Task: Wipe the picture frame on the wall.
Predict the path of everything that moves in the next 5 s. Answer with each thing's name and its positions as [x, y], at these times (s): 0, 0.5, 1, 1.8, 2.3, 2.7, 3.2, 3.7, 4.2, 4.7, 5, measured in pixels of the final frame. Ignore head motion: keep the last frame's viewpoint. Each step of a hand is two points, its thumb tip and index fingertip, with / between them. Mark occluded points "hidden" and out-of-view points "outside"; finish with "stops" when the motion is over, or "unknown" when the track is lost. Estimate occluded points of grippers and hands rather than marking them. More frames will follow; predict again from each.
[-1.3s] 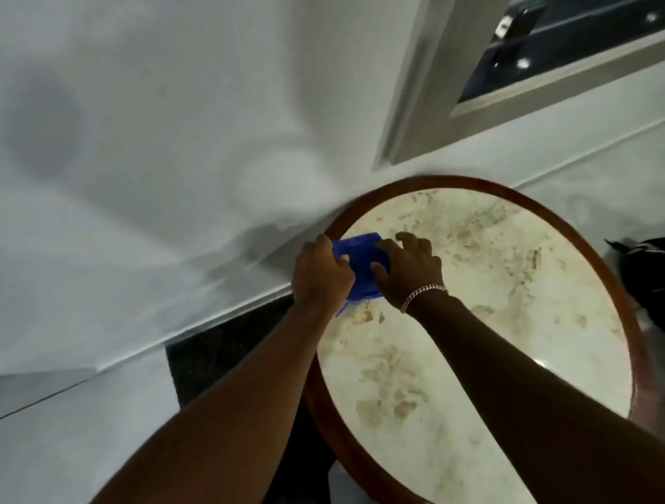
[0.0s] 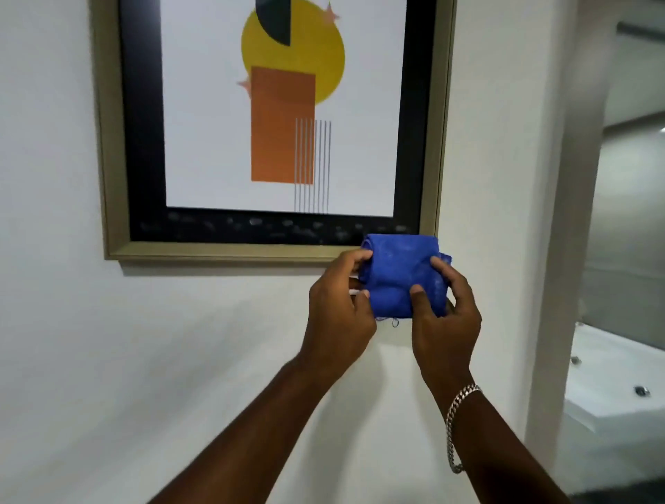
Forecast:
folded blue rag: [403, 275] [391, 246] [396, 246] [363, 250] [340, 250] [328, 243] [294, 249] [262, 248] [232, 240] [189, 240] [173, 240]
left hand: [366, 285]/[370, 246] [305, 163]/[313, 118] [321, 174]/[316, 110] [311, 175]/[314, 109] [298, 175]/[303, 108] [283, 178]/[292, 111] [259, 165]/[267, 96] [244, 155]/[248, 82] [227, 158]/[233, 86] [209, 160]/[219, 87] [210, 161]/[218, 86]
right hand: [417, 282]/[436, 258] [383, 255]/[390, 230] [372, 250]/[387, 222] [341, 247]/[357, 222] [314, 251]/[331, 224] [305, 241]/[323, 218] [267, 246]/[286, 221] [233, 247]/[253, 220] [199, 239]/[221, 216] [157, 236]/[183, 213] [135, 239]/[158, 213]

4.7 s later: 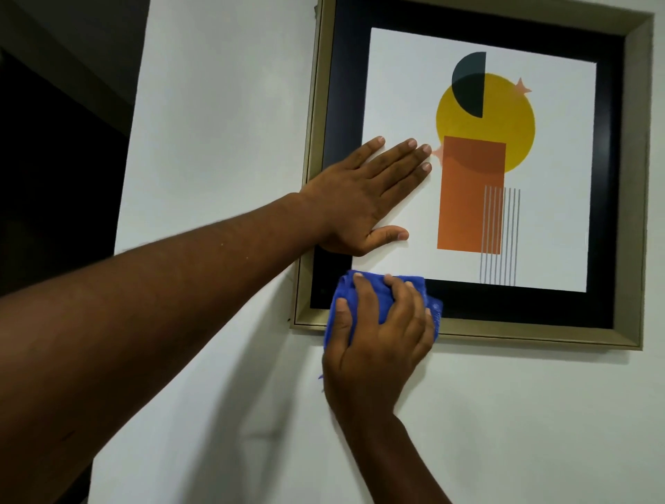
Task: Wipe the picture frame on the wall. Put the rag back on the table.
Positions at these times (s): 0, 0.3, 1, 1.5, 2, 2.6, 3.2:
folded blue rag: [379, 313] [362, 312] [470, 332] [524, 343] [566, 347] outside outside
left hand: [405, 229]/[422, 157] [405, 229]/[423, 157] [406, 231]/[420, 161] [509, 325]/[486, 282] [553, 355]/[533, 300] outside outside
right hand: [350, 307]/[367, 281] [327, 309]/[343, 280] [442, 338]/[451, 305] [539, 352]/[521, 306] [555, 364]/[601, 330] outside outside

